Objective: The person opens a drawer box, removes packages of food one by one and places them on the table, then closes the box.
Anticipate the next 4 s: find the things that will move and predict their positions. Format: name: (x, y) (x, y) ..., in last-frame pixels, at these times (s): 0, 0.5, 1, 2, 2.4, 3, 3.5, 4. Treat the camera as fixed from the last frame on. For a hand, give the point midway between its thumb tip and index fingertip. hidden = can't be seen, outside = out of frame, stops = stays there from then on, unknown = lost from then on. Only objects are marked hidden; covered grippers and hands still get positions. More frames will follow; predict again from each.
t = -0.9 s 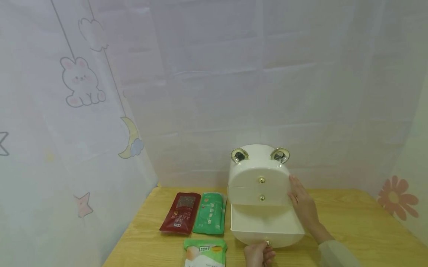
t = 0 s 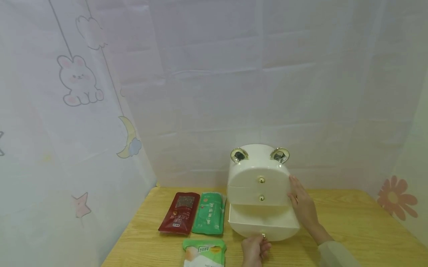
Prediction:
white drawer with gold knob: (264, 226) (264, 224) (263, 221) (262, 218) (261, 216) (261, 213) (260, 212) hidden
left hand: (271, 238) (271, 233) (270, 230) (269, 224) (268, 222) (267, 218) (267, 217) unknown

